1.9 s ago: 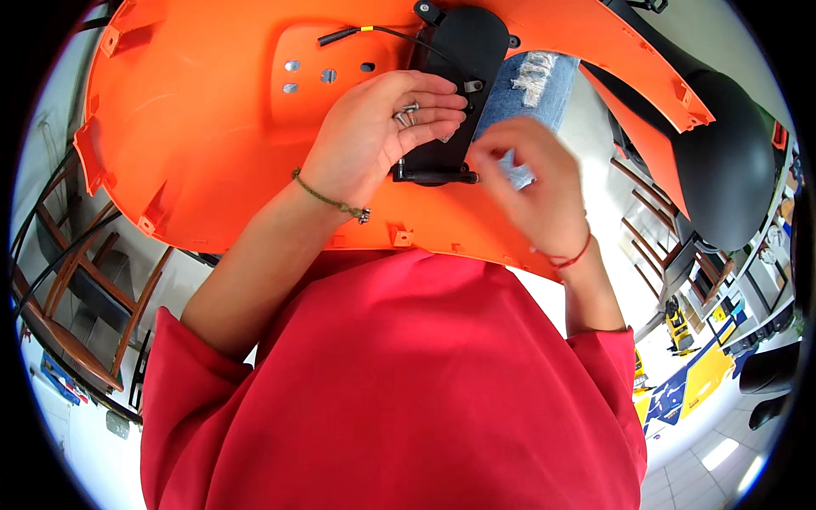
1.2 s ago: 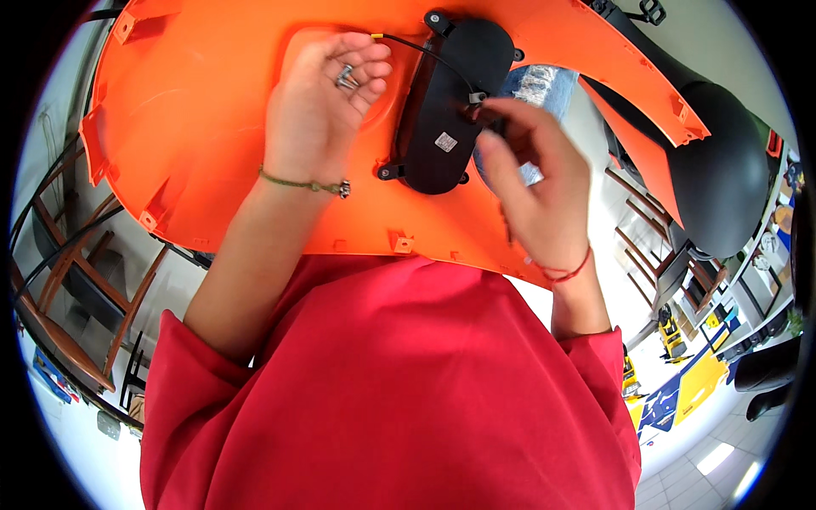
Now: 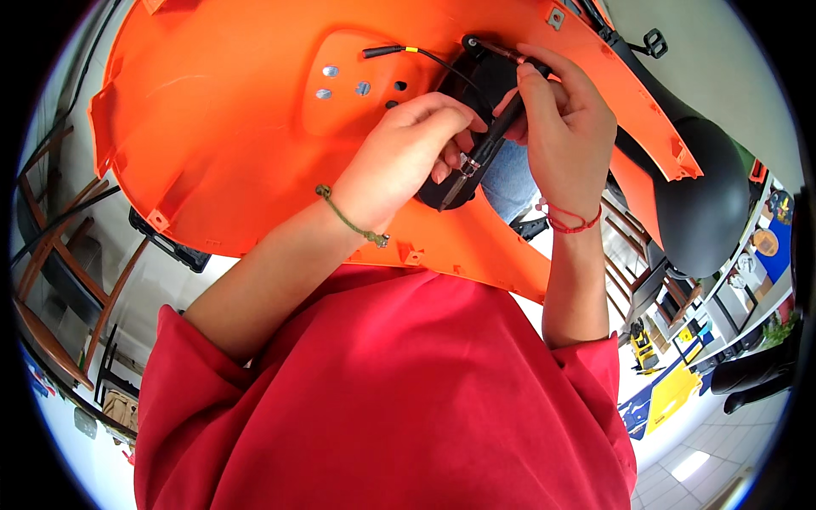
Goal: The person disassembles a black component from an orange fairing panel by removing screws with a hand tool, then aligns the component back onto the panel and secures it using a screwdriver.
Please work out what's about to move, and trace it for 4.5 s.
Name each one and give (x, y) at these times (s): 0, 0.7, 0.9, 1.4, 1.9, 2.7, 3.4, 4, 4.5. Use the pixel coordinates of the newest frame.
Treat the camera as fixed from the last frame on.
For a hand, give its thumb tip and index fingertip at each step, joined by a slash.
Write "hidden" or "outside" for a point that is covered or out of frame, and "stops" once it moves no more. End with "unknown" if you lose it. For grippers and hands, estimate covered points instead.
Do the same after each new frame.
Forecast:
black L-shaped ratchet driver: (495, 131) (493, 120) (479, 116) (516, 60) (551, 0) (420, 104) (511, 113) (524, 14) (482, 31)
left hand: (462, 112)/(479, 127) (492, 107)/(494, 155) (471, 90)/(484, 135) (419, 56)/(437, 77) (416, 68)/(434, 87) (496, 198)/(478, 222) (513, 277)/(477, 287) (511, 255)/(481, 270) (511, 262)/(483, 272)
right hand: (527, 69)/(517, 54) (517, 63)/(515, 56) (511, 48)/(509, 52) (498, 68)/(501, 54) (537, 76)/(492, 44) (499, 86)/(476, 73) (494, 127)/(514, 64) (521, 74)/(501, 31) (485, 55)/(483, 25)

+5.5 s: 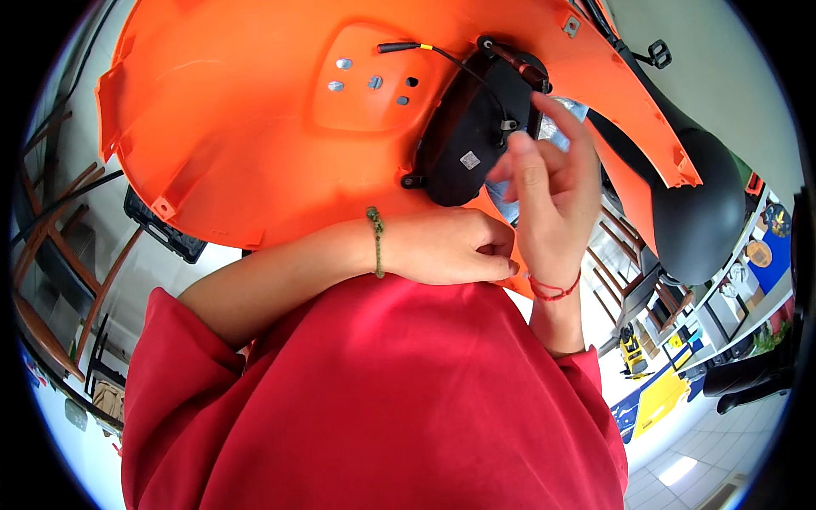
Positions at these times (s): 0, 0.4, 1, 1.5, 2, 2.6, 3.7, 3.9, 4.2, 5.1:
black L-shaped ratchet driver: (535, 108) (551, 95) (406, 92) (541, 85) (515, 121) (563, 49) (575, 78) (592, 103) (577, 90) hidden
left hand: (509, 273)/(499, 274) (506, 275)/(490, 275) (503, 277)/(477, 278) (509, 276)/(482, 278) (497, 281)/(480, 280) (500, 280)/(483, 278) (516, 306)/(490, 297) (514, 245)/(503, 246) (449, 99)/(451, 121) (449, 94)/(452, 120)
right hand: (514, 147)/(534, 112) (521, 126)/(557, 89) (456, 117)/(464, 106) (507, 138)/(518, 125) (497, 156)/(542, 100) (514, 80)/(524, 48) (559, 129)/(544, 115) (576, 142)/(565, 129) (557, 124)/(542, 109) (495, 48)/(506, 53)

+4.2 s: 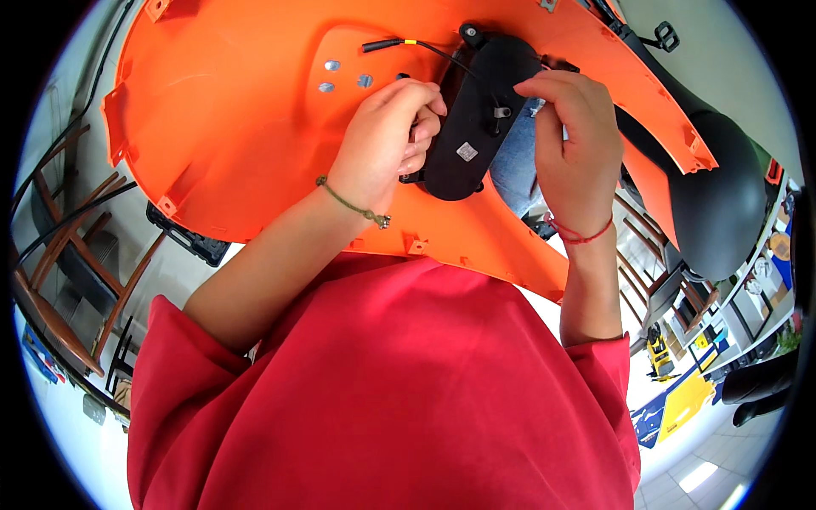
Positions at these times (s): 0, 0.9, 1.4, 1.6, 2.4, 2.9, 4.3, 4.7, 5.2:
left hand: (432, 92)/(437, 114) (431, 87)/(438, 113) (423, 88)/(429, 113) (429, 89)/(436, 116) (427, 90)/(434, 117) (420, 84)/(454, 96) (413, 76)/(450, 85) stops
right hand: (547, 107)/(528, 92) (474, 35)/(487, 39) (466, 37)/(478, 36) (467, 34)/(485, 40) (468, 34)/(478, 31) (471, 38)/(472, 27) (470, 37)/(476, 26) (465, 38)/(478, 34) (470, 43)/(482, 38)

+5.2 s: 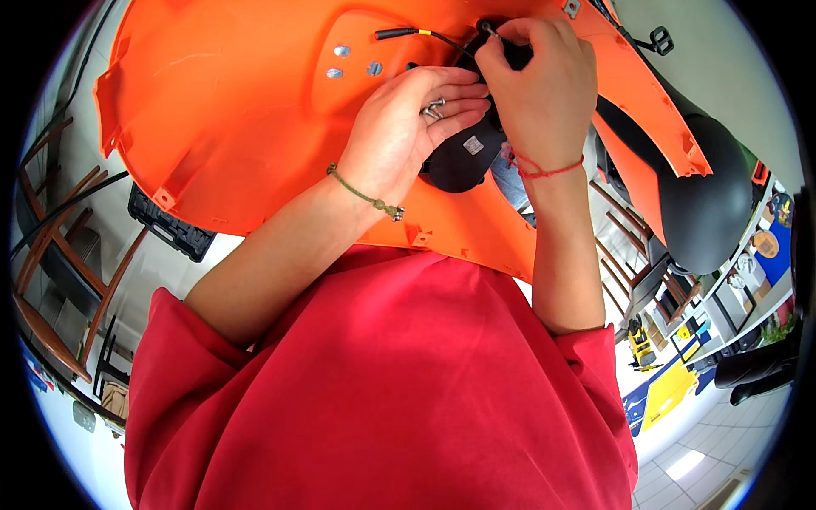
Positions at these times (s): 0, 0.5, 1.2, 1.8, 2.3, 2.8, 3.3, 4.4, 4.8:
black light housing with cable: (479, 127) (479, 127) (479, 127) (479, 127) (483, 106) (482, 106) (517, 144) (493, 136) (419, 104)
black L-shaped ratchet driver: hidden (531, 130) (554, 162) (558, 155) (550, 156) stops
handful of silver screws: (433, 108) (437, 104) (416, 113) (397, 99) (396, 104) (418, 113) (421, 109) hidden hidden
single silver screw: (491, 31) (478, 92) hidden hidden hidden hidden hidden hidden hidden
left hand: (435, 66)/(468, 76) (431, 57)/(474, 70) (422, 78)/(442, 87) (397, 61)/(415, 69) (403, 69)/(418, 74) (424, 76)/(439, 83) (427, 72)/(444, 80) (496, 182)/(465, 151) (394, 110)/(398, 102)
right hand: (495, 41)/(507, 38) (488, 110)/(494, 93) (556, 147)/(558, 130) (559, 145)/(561, 123) (452, 123)/(525, 85) (452, 109)/(533, 79) (525, 156)/(542, 112) (475, 196)/(551, 118) (591, 210)/(613, 170)

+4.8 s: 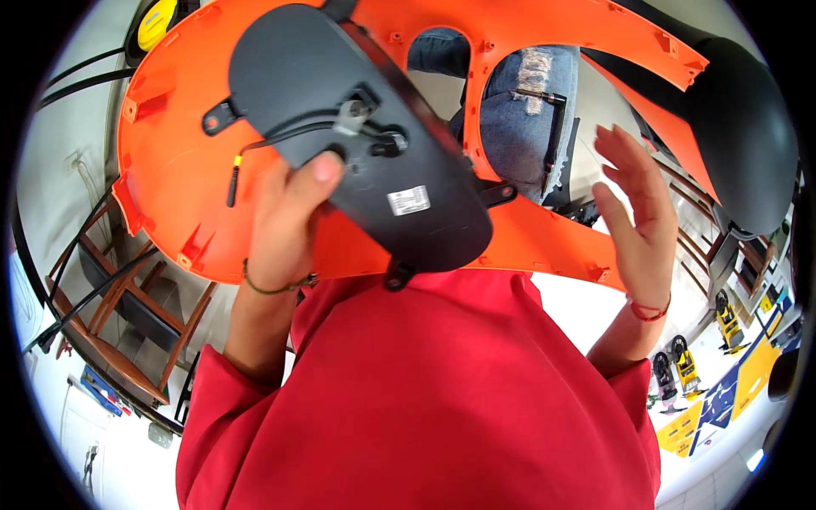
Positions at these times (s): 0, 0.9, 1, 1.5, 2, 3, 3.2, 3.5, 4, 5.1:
black light housing with cable: (361, 140) (256, 224) (203, 267) (140, 339) (139, 262) hidden hidden hidden hidden (312, 65)
red-handled screwdriver: hidden hidden hidden (304, 124) (304, 124) (304, 124) (304, 124) (304, 124) (308, 115) (44, 350)
left hand: (318, 162)/(348, 143) (141, 249)/(163, 209) (124, 277)/(140, 246) (124, 327)/(125, 317) (111, 297)/(114, 255) (305, 118)/(309, 109) (322, 128)/(330, 127) (316, 122)/(323, 127) (323, 118)/(326, 123) (46, 292)/(69, 314)
right hand: (593, 191)/(609, 134) (650, 237)/(657, 206) (637, 226)/(646, 190) (376, 148)/(361, 120) (119, 347)/(88, 207) unknown

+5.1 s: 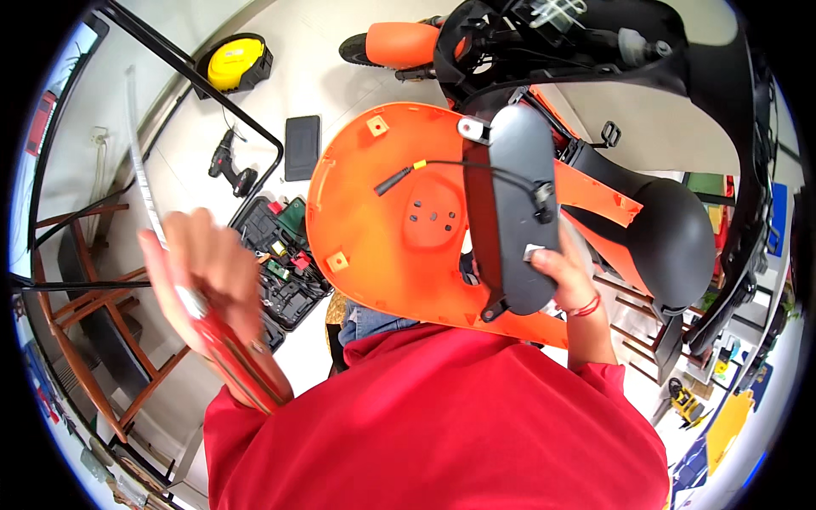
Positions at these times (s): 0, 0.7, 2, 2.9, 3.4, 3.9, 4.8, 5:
black light housing with cable: (513, 210) (485, 236) (504, 247) (499, 250) (502, 250) (500, 251) (508, 266) (516, 263)
red-handled screwdriver: (185, 293) (573, 262) (622, 265) (610, 246) (612, 248) (600, 247) (616, 239) (623, 241)
left hand: (144, 229)/(183, 280) (493, 231)/(506, 243) (503, 216)/(504, 229) (488, 230)/(493, 235) (492, 231)/(495, 237) (491, 236)/(492, 241) (563, 244)/(569, 229) (561, 240)/(561, 231)
right hand: (535, 256)/(521, 199) (486, 270)/(504, 236) (663, 270)/(652, 253) (648, 240)/(642, 229) (651, 244)/(645, 233) (617, 261)/(655, 209) (613, 232)/(636, 208) (624, 235)/(649, 201)

